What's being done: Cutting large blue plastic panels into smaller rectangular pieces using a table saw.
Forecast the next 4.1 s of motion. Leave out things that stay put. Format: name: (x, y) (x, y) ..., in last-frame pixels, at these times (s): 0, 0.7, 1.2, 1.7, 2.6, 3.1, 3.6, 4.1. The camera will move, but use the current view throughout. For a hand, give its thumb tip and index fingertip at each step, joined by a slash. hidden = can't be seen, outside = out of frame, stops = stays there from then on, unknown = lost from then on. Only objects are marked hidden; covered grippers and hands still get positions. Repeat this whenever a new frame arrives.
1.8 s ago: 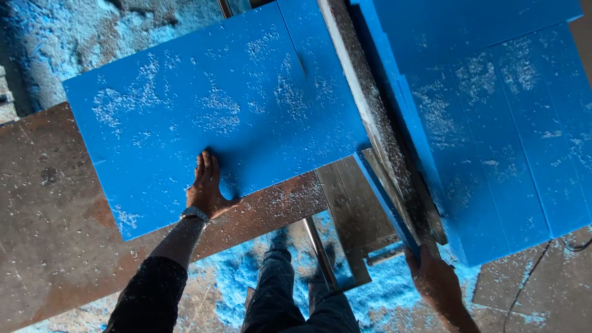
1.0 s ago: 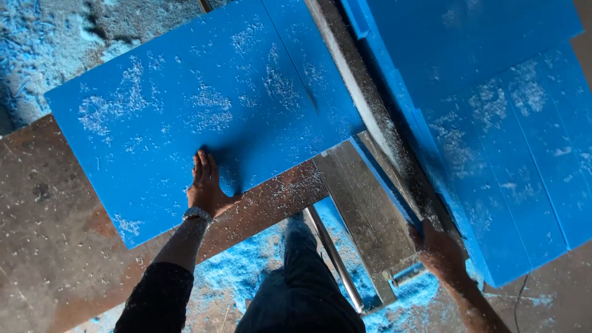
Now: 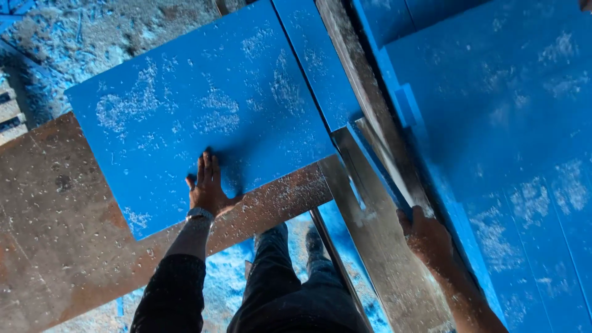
large blue plastic panel: (204, 116) (164, 80) (156, 72) (158, 81) (165, 77) (167, 85) (200, 115) (243, 169)
thin blue push stick: (381, 173) (244, 85) (224, 75) stops
narrow blue rectangular plastic piece: (314, 56) outside outside outside outside outside hidden hidden
left hand: (246, 196)/(216, 156) (230, 125)/(206, 76) (222, 117)/(200, 62) (228, 127)/(201, 75) (225, 125)/(202, 68) (229, 123)/(202, 70) (255, 161)/(234, 117) (299, 209)/(278, 166)
right hand: (399, 216)/(416, 224) (254, 128)/(265, 132) (273, 21)/outside outside outside outside (318, 250)/(321, 247) (370, 277)/(376, 283)

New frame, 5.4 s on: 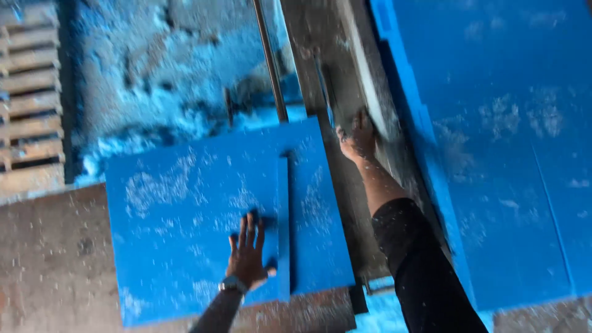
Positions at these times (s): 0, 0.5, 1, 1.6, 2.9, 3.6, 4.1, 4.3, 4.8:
large blue plastic panel: (227, 222) (221, 225) (211, 259) (267, 232) (275, 232) (294, 244) (289, 234) (273, 217) (271, 210)
thin blue push stick: (284, 228) (284, 228) (284, 228) (284, 228) (284, 228) (348, 277) outside outside outside
left hand: (285, 264)/(261, 222) (275, 272)/(257, 226) (227, 324)/(224, 271) (172, 251)/(165, 251) (177, 230)/(164, 225) (263, 269)/(243, 249) (288, 301)/(282, 279) (286, 297)/(268, 263) (284, 290)/(264, 255)
right hand: (347, 127)/(352, 111) (369, 301)/(379, 296) (203, 292)/(187, 265) (372, 266)/(369, 292) (391, 285)/(383, 298) (345, 306)/(372, 297) outside outside outside

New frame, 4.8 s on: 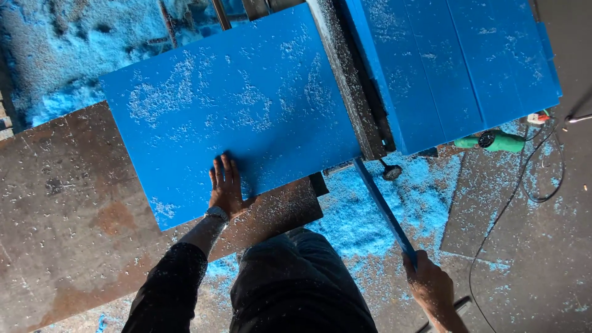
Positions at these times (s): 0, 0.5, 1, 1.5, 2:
thin blue push stick: (387, 215) (382, 210) (381, 212) (378, 208) (374, 202)
left hand: (258, 193)/(233, 160) (255, 193)/(232, 159) (250, 195)/(230, 162) (247, 192)/(227, 160) (241, 186)/(222, 153)
right hand: (405, 261)/(417, 269) (398, 258)/(410, 267) (399, 261)/(409, 261) (396, 254)/(407, 256) (391, 249)/(401, 251)

